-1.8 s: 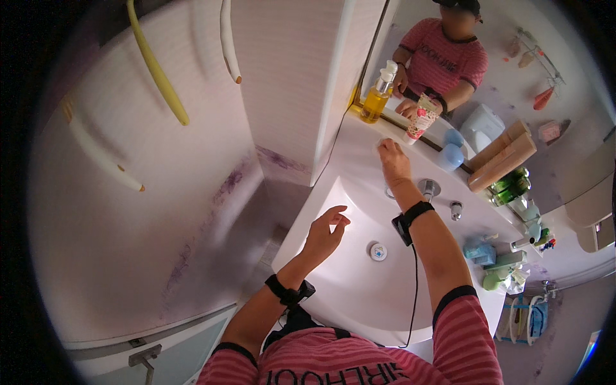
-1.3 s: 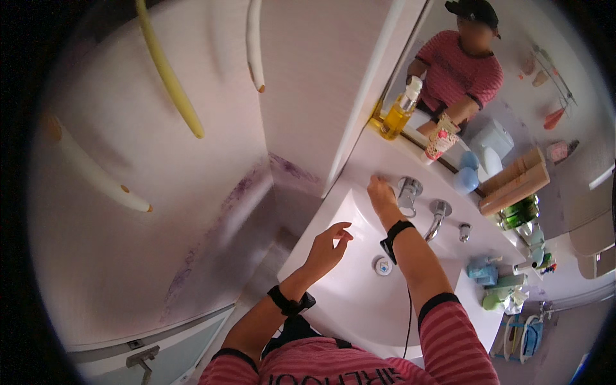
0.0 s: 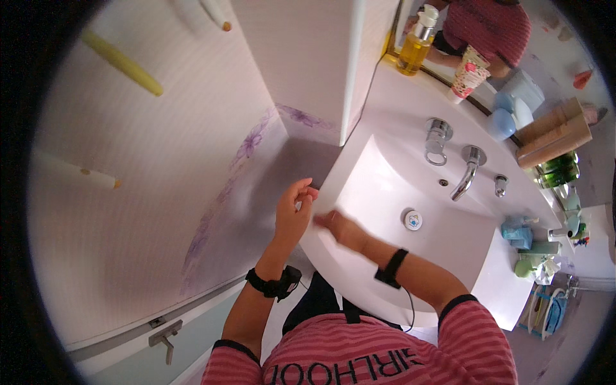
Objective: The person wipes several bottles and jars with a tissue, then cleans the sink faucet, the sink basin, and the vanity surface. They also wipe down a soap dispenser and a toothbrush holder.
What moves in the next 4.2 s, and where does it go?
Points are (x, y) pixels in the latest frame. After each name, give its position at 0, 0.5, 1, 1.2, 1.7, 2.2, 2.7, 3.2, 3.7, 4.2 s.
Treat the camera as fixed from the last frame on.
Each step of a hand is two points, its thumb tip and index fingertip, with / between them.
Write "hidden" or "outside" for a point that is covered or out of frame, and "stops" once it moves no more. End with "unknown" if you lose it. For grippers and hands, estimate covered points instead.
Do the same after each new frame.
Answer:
crumpled white tissue: (320, 220) (393, 138) (460, 186) (480, 202) (413, 165) (486, 225) (420, 186) (429, 201) (379, 153) (428, 199)
left hand: (311, 195)/(314, 180) (357, 194)/(363, 180) (381, 199)/(389, 185) (382, 197)/(388, 182) (382, 197)/(389, 185) (385, 203)/(392, 191) (381, 208)/(388, 197) (366, 205)/(371, 194) (360, 194)/(366, 182) (347, 189)/(354, 175)
right hand: (329, 230)/(320, 219) (395, 157)/(395, 141) (453, 202)/(461, 191) (473, 204)/(477, 200) (413, 180)/(412, 171) (476, 221)/(481, 221) (419, 188)/(425, 190) (422, 197)/(428, 202) (379, 156)/(380, 158) (428, 202)/(426, 200)

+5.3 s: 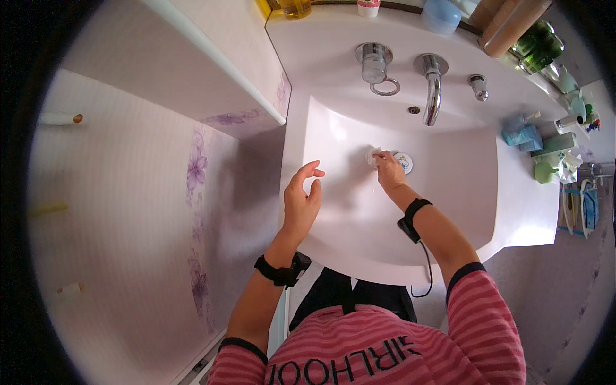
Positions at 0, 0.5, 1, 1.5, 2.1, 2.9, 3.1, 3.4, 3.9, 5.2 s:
crumpled white tissue: (374, 156) (399, 183) (370, 164) (327, 229) (358, 210) (386, 194) (414, 169) (404, 199) (407, 202) (515, 223)
left hand: (314, 183)/(317, 164) (336, 188)/(340, 170) (344, 190)/(347, 173) (324, 192)/(326, 175) (374, 189)/(378, 178) (383, 195)/(382, 184) (380, 194)/(378, 184) (382, 192)/(380, 182) (396, 192)/(394, 183) (480, 211)/(483, 197)
right hand: (372, 172)/(364, 167) (395, 188)/(392, 183) (378, 175)/(372, 167) (338, 235)/(328, 234) (466, 246)/(464, 247) (398, 198)/(390, 195) (421, 174)/(414, 168) (414, 200)/(407, 198) (419, 210)/(416, 203) (514, 231)/(514, 223)

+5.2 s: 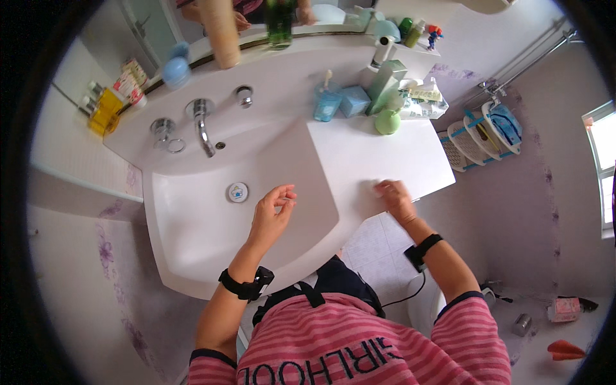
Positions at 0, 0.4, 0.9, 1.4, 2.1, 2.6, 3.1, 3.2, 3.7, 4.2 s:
crumpled white tissue: (377, 187) (428, 159) (412, 168) (365, 169) (377, 166) (424, 173) (396, 126) (386, 127) (344, 172) (382, 169)
round green bunny-eared container: (387, 121) (387, 121) (387, 121) (387, 121) (387, 121) (387, 121) (378, 127) (371, 134) (344, 134) (383, 133)
left hand: (288, 202)/(289, 188) (339, 187)/(337, 172) (340, 172)/(339, 159) (341, 155)/(339, 143) (358, 155)/(345, 134) (382, 148)/(364, 122) (379, 139)/(361, 121) (373, 146)/(352, 128) (349, 147)/(322, 128) (385, 150)/(350, 119)
right hand: (381, 194)/(376, 188) (432, 166)/(429, 159) (421, 165)/(422, 155) (363, 180)/(361, 177) (387, 165)/(385, 164) (430, 177)/(428, 171) (397, 138)/(395, 128) (388, 140)/(385, 129) (350, 181)/(339, 175) (390, 180)/(383, 171)

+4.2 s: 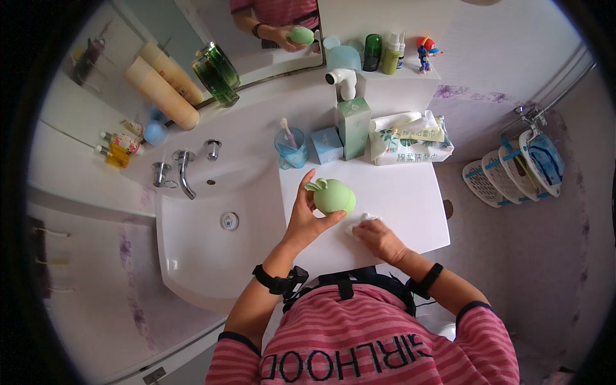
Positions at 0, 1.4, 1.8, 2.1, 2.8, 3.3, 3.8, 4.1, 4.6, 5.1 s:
crumpled white tissue: (361, 222) (358, 205) (338, 198) (346, 190) (439, 180) (414, 186) (344, 213) (342, 215) (302, 178) (307, 181)
round green bunny-eared container: (333, 197) (342, 192) (352, 192) (350, 209) (388, 197) (392, 194) stops
blue cup with toothbrush: (292, 148) (292, 148) (292, 148) (292, 148) (292, 148) (292, 148) (292, 148) (292, 156) (275, 175) (253, 196)
left hand: (341, 213)/(313, 172) (355, 211)/(337, 180) (355, 208)/(345, 186) (360, 220)/(349, 194) (392, 214)/(380, 185) (380, 211)/(365, 182) (299, 161)/(270, 150) (303, 167)/(284, 154) (291, 190)/(280, 176) (264, 210)/(257, 194)
right hand: (369, 235)/(361, 225) (367, 212)/(364, 197) (352, 221)/(339, 204) (361, 202)/(355, 187) (450, 176)/(450, 169) (421, 190)/(422, 179) (354, 216)/(347, 209) (347, 219)/(343, 210) (299, 181)/(302, 169) (308, 178)/(309, 175)

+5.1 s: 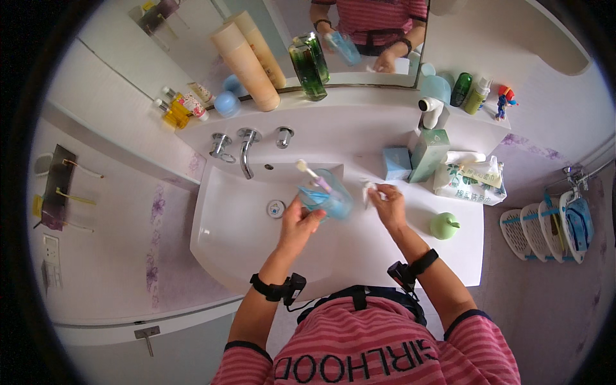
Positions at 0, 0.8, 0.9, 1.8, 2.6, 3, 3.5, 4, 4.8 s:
crumpled white tissue: (369, 193) (315, 196) (310, 196) (346, 160) (355, 169) (366, 160) (373, 225) (378, 231) (378, 239)
blue cup with toothbrush: (325, 195) (277, 202) (263, 206) (277, 200) (310, 173) (314, 175) (352, 156) stops
left hand: (328, 211)/(322, 194) (285, 221)/(275, 202) (275, 224)/(264, 203) (288, 218)/(278, 199) (322, 189)/(308, 172) (326, 190)/(311, 175) (360, 172)/(341, 153) (361, 170)/(336, 150) (396, 183)/(383, 154)
right hand: (371, 190)/(371, 188) (331, 187)/(329, 183) (313, 204)/(308, 197) (347, 166)/(342, 163) (359, 182)/(355, 175) (365, 169)/(368, 166) (379, 232)/(378, 227) (383, 242)/(378, 235) (387, 246)/(382, 239)

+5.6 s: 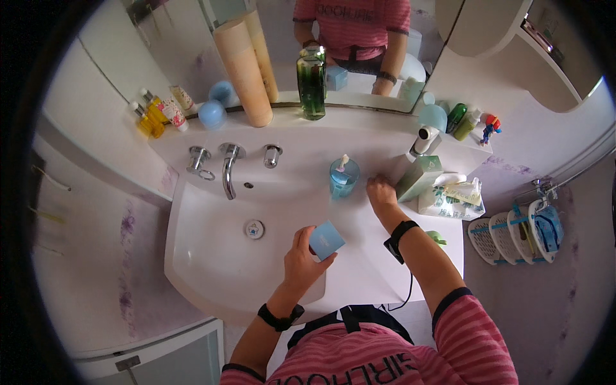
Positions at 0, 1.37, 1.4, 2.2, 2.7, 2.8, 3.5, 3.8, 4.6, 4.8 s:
crumpled white tissue: hidden (374, 266) (375, 265) (374, 265) (390, 228) (393, 207) (413, 187) (397, 224) (379, 270) (380, 275)
small light blue box: (326, 240) (381, 183) stops
tall pale green carton: (419, 177) (419, 177) (419, 177) (418, 176) (370, 221) (363, 226) (366, 226) (367, 221) (399, 198) (414, 188)
left hand: (334, 255)/(314, 229) (371, 196)/(377, 176) (370, 195)/(376, 176) (417, 185)/(407, 162) (374, 232)/(365, 217) (366, 236)/(355, 220) (368, 239)/(355, 219) (366, 235)/(355, 216) (400, 208)/(388, 190) (413, 198)/(402, 179)
right hand: (371, 187)/(372, 183) (385, 268)/(381, 263) (385, 268)/(380, 263) (381, 269)/(378, 263) (400, 232)/(397, 225) (401, 211)/(399, 204) (407, 197)/(407, 195) (391, 237)/(393, 232) (386, 274)/(384, 268) (387, 278)/(383, 274)

